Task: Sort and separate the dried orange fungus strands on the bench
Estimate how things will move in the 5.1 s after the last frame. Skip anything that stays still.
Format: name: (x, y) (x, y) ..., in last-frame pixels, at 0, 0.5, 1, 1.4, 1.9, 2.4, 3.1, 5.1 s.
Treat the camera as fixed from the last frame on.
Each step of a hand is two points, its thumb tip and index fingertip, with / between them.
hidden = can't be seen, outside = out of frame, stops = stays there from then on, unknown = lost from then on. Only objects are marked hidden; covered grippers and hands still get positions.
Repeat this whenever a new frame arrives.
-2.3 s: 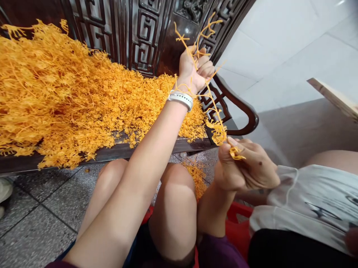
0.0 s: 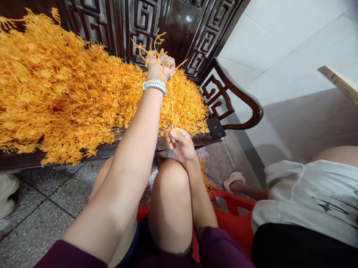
long branched orange strand: (159, 63) (152, 51) (146, 41) (149, 41) (150, 44) (151, 49) (151, 56) (151, 37)
right hand: (170, 131)/(174, 141) (160, 158)/(166, 165) unknown

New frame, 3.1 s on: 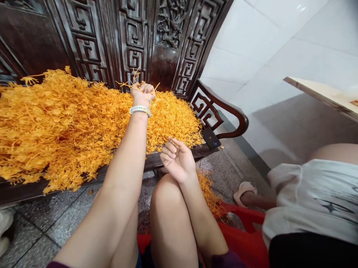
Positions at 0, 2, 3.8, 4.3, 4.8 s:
long branched orange strand: (141, 87) (139, 75) hidden hidden (138, 71)
left hand: (141, 81)/(138, 84) (131, 69)/(137, 72) unknown
right hand: (174, 138)/(173, 138) (150, 162)/(156, 171) (172, 145)/(174, 149) (169, 145)/(172, 148) (171, 132)/(175, 131)

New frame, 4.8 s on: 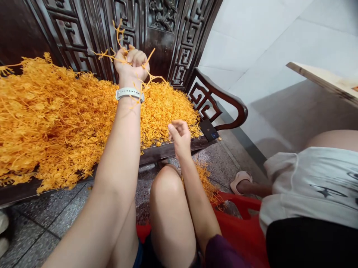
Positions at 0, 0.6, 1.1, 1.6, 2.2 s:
long branched orange strand: (130, 60) (149, 71) (162, 79) (145, 66) (127, 52)
left hand: (130, 50)/(130, 51) (147, 56)/(145, 61) (155, 60)/(162, 63) unknown
right hand: (168, 126)/(172, 125) (173, 128)/(173, 134) (166, 149)/(170, 158) (157, 186)/(162, 189) (166, 138)/(162, 136)

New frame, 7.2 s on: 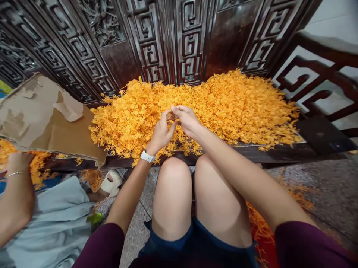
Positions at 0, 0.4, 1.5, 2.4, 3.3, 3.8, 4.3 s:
small orange fungus sprig: (171, 116) (191, 108) (217, 69) (192, 104) (191, 103) (198, 106) (203, 116)
left hand: (177, 123)/(175, 111) (171, 125)/(167, 118) (231, 74)/(223, 85) (189, 104)/(186, 113) (193, 100)/(185, 112) (195, 108)/(189, 118) (199, 115)/(202, 117)
right hand: (170, 106)/(173, 112) (198, 93)/(197, 103) (214, 108)/(214, 113) (204, 111)/(209, 119) (220, 98)/(212, 110) (230, 106)/(231, 109) (204, 114)/(209, 115)

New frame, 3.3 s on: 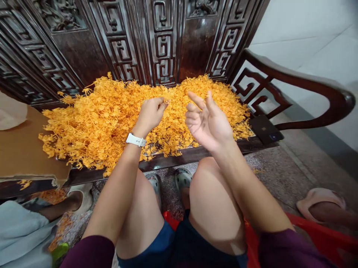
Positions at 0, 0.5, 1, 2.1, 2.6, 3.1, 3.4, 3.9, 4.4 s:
small orange fungus sprig: (167, 103) (175, 106) (180, 116) (165, 108) (180, 113) (157, 101) (171, 104) (183, 111) (182, 115)
left hand: (169, 100)/(162, 112) (172, 108)/(166, 118) (176, 115)/(179, 116) (158, 108)/(166, 108) (173, 113)/(180, 115) (157, 98)/(155, 109) (172, 97)/(172, 106) (185, 106)/(182, 112) (185, 103)/(181, 114)
right hand: (195, 98)/(188, 111) (203, 106)/(203, 109) (181, 114)/(185, 115) (204, 106)/(199, 108) (181, 112)/(185, 122) (175, 146)/(173, 152) (190, 107)/(189, 110) (182, 111)/(186, 110) (186, 110)/(191, 113)

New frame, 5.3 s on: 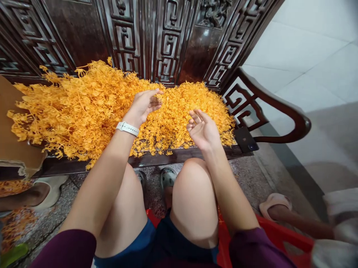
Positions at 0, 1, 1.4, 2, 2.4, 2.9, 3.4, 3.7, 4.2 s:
small orange fungus sprig: (161, 98) (182, 112) (143, 83) (169, 90) (175, 104) (171, 104) (153, 70) (188, 72) (190, 90)
left hand: (161, 89)/(160, 91) (187, 111)/(182, 112) (151, 80)/(150, 82) (170, 91)/(172, 92) (176, 98)/(175, 99) (172, 100)/(166, 94) (153, 72)/(157, 68) (188, 74)/(190, 73) (191, 86)/(184, 86)
right hand: (197, 109)/(198, 111) (187, 114)/(187, 117) (168, 148)/(161, 144) (184, 109)/(184, 106) (182, 114)/(184, 120) (179, 176)/(180, 177) (202, 146)/(196, 142) (205, 124)/(220, 102) (197, 96)/(202, 100)

